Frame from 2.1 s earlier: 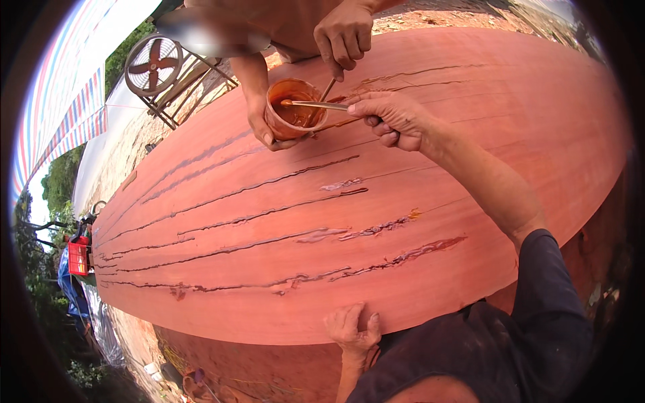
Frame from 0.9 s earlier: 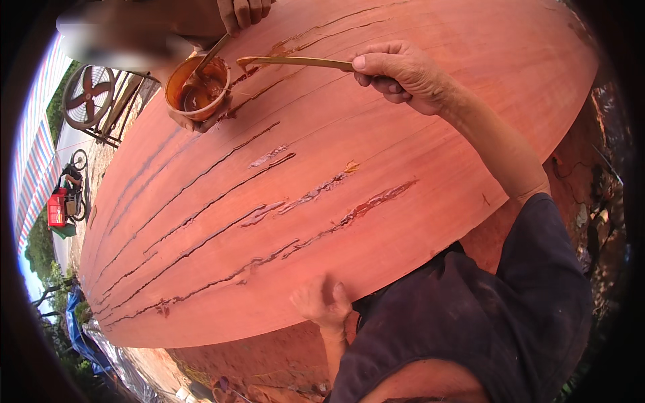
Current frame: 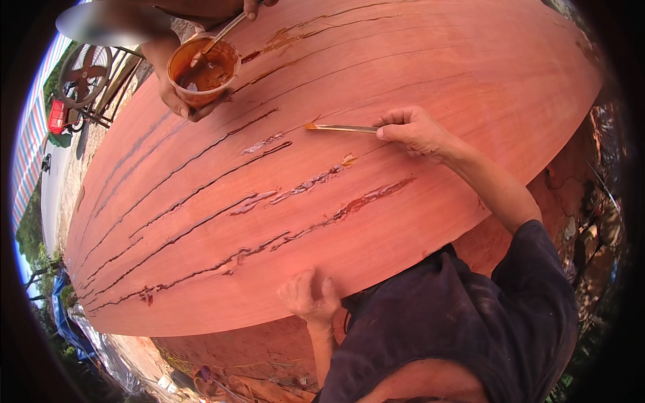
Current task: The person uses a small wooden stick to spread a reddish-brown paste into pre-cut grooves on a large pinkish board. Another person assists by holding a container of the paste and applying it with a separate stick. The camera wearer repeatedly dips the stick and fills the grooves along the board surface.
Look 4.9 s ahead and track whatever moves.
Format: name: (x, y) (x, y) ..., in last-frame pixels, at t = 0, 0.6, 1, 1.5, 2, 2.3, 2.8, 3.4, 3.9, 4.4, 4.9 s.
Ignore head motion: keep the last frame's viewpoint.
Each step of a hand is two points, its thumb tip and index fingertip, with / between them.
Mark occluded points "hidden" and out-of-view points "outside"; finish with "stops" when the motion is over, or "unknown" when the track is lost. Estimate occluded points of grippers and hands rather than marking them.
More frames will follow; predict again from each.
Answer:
flat bamboo spreading stick: (350, 128) (367, 118) (359, 120) (377, 117) (385, 122) (370, 122) (348, 129) (352, 126) (336, 129) (340, 130) (355, 118)
right hand: (378, 134)/(375, 131) (395, 126)/(385, 119) (400, 124)/(389, 119) (414, 124)/(406, 118) (411, 131)/(405, 127) (400, 129)/(392, 124) (383, 134)/(376, 129) (389, 133)/(380, 127) (370, 138)/(363, 131) (365, 129)/(362, 129) (385, 118)/(375, 118)

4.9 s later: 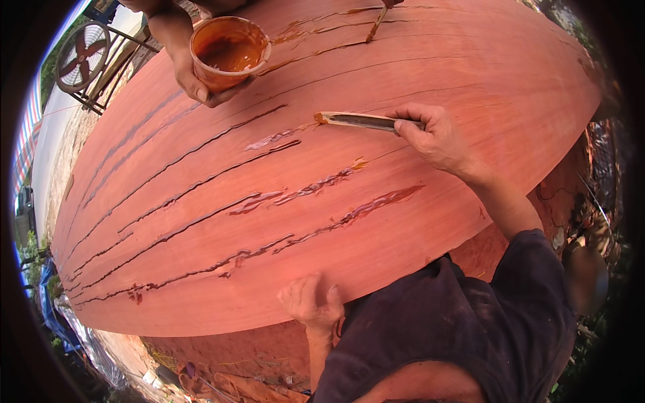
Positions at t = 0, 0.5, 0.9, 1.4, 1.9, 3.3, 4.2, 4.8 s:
flat bamboo spreading stick: (367, 121) (350, 129) (361, 122) (359, 123) (381, 122) (354, 130) (344, 132) (359, 122)
right hand: (398, 124)/(387, 122) (390, 137)/(379, 130) (405, 134)/(395, 127) (403, 134)/(392, 127) (418, 134)/(410, 128) (387, 140)/(380, 133) (382, 143)/(373, 137) (400, 135)/(392, 129)

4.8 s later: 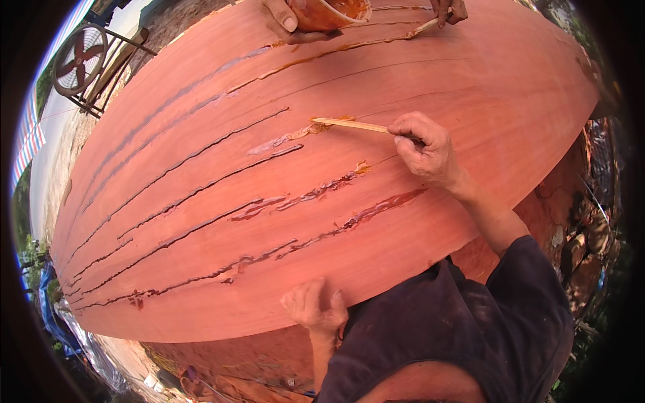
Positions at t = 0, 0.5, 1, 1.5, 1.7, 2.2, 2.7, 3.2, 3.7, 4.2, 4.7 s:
flat bamboo spreading stick: (361, 126) (355, 142) (384, 139) (394, 139) (406, 133) (394, 142) (385, 134) (403, 133) (401, 134) (409, 131) (396, 139)
right hand: (402, 139)/(394, 132) (393, 149)/(386, 144) (412, 150)/(407, 146) (425, 146)/(417, 145) (434, 146)/(426, 146) (430, 152)/(425, 147) (418, 142)/(411, 140) (433, 140)/(425, 139) (435, 147)/(427, 142) (434, 147)/(426, 143) (428, 152)/(418, 150)

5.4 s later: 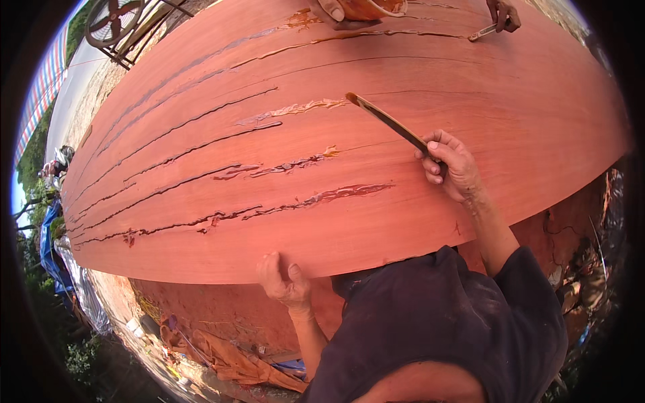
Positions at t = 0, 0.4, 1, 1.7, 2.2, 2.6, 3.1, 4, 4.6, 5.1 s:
flat bamboo spreading stick: (394, 125) (387, 124) (390, 121) (375, 121) (363, 126) (374, 143) (364, 138) (383, 152) (390, 163) (425, 156)
left hand: (289, 260)/(274, 251) (276, 259)/(260, 251) stops
right hand: (430, 142)/(425, 140) (411, 143)/(414, 136) (409, 138)/(416, 131) (401, 143)/(405, 141) (390, 144)/(395, 142) (410, 150)/(406, 143) (397, 135)/(389, 129) (417, 163)/(411, 155) (421, 172)/(417, 165) (456, 162)/(444, 163)

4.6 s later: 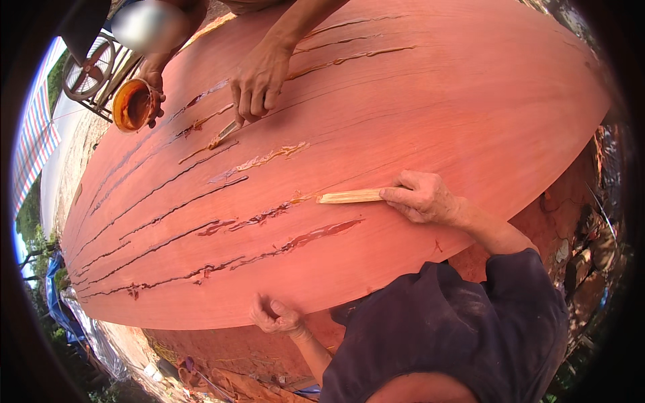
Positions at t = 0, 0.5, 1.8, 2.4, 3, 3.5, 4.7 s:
flat bamboo spreading stick: (359, 195) (394, 180) (297, 252) (342, 221) (410, 87) (405, 81) (367, 87)
left hand: (271, 301)/(255, 294) (272, 300)/(257, 294) (288, 296)/(275, 286) outside (287, 305)/(279, 299) (290, 301)/(280, 297) unknown
right hand: (391, 198)/(386, 192) (426, 181)/(415, 183) (328, 272)/(317, 257) (368, 252)/(363, 232) (429, 109)/(422, 101) (423, 98)/(419, 92) (386, 100)/(381, 93)

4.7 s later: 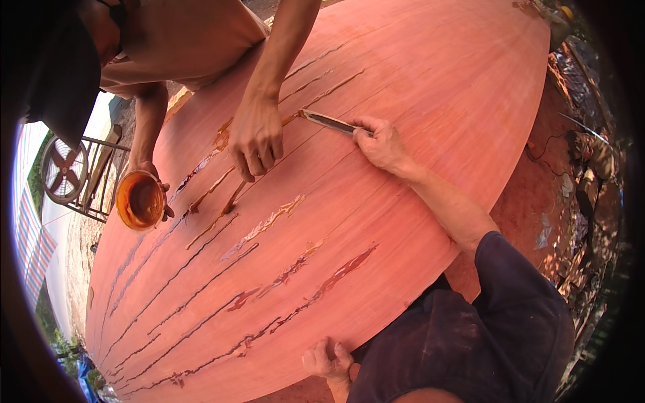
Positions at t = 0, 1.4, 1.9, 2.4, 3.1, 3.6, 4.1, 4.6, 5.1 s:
flat bamboo spreading stick: (335, 124) (367, 194) (366, 225) (362, 228) (359, 224) (374, 212) (388, 208) (396, 186) (397, 118)
right hand: (356, 130)/(349, 125) (399, 197)/(387, 195) (397, 219)/(387, 222) (403, 221)/(386, 221) (399, 216)/(386, 217) (413, 202)/(396, 204) (424, 209)/(409, 207) (425, 198)/(417, 189) (423, 125)/(409, 121)

